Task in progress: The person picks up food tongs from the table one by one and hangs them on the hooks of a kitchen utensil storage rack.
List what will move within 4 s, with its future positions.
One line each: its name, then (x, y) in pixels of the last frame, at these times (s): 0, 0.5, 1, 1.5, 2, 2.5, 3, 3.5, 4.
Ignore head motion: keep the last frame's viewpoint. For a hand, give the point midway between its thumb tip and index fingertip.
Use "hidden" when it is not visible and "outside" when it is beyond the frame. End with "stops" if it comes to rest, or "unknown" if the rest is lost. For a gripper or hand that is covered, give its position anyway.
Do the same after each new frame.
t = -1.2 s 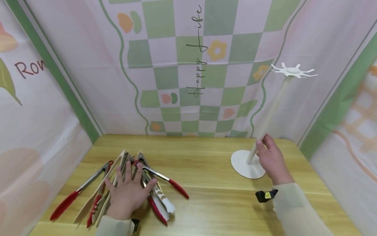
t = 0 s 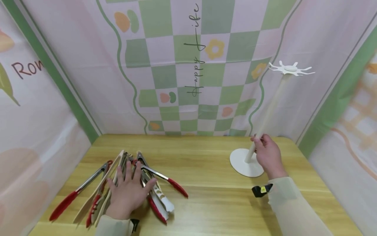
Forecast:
left hand: (154, 169) (145, 173) (150, 182) (159, 192) (154, 185) (162, 189) (167, 192) (167, 189) (163, 183)

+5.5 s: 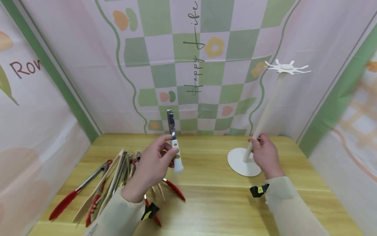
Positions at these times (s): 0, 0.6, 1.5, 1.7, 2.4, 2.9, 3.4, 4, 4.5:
white utensil rack with hooks: (264, 116) (255, 118) (246, 118) stops
steel tongs with white patterned tips: (174, 141) (205, 105) (230, 95) (231, 96) (236, 102) (231, 93) (234, 96) (238, 100) (237, 101)
left hand: (185, 144) (214, 109) (239, 98) (240, 99) (244, 105) (242, 97) (243, 99) (246, 103) (236, 122)
right hand: (260, 137) (253, 137) (244, 139) stops

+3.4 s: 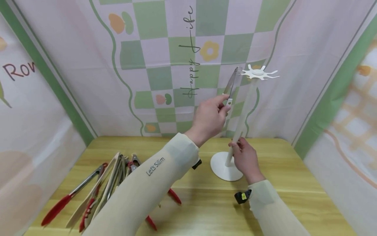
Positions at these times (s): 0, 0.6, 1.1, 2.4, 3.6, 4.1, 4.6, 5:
steel tongs with white patterned tips: (229, 98) (233, 102) stops
steel tongs with red tips: (169, 192) (169, 192) (169, 192) (169, 192) (169, 192) (154, 179) stops
left hand: (238, 101) (241, 106) (232, 125) (184, 174) (153, 188) (149, 194) (146, 192) (145, 191)

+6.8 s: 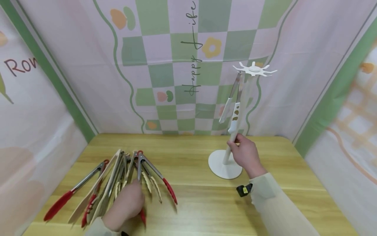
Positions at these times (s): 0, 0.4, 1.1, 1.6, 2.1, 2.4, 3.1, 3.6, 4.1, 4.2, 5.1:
steel tongs with red tips: (156, 173) (158, 168) (166, 147) (183, 129) (198, 120) (204, 115) (216, 110) (218, 110) (221, 111) (220, 111) (227, 111)
left hand: (147, 190) (147, 180) (156, 158) (174, 135) (189, 121) (194, 116) (203, 110) (206, 108) (210, 109) (211, 109) (219, 112)

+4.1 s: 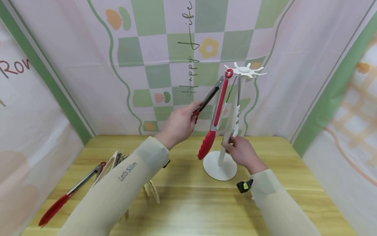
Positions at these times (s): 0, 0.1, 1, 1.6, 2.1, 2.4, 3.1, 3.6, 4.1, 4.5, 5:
steel tongs with red tips: (218, 112) (218, 112) (224, 111) stops
left hand: (208, 110) (208, 110) (217, 112) (205, 126) (189, 139) (178, 146) (169, 156) (167, 160) (165, 161) unknown
right hand: (231, 143) (231, 143) (230, 142) (230, 143) (230, 142) (230, 143) (231, 143) (233, 145) (228, 144) (228, 147) (227, 151)

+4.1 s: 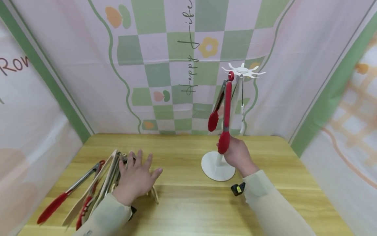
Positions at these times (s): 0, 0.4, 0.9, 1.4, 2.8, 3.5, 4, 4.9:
steel tongs with cream tips: (154, 191) (154, 191) (154, 191) (154, 191) (154, 191) (154, 191) (154, 191) (145, 174)

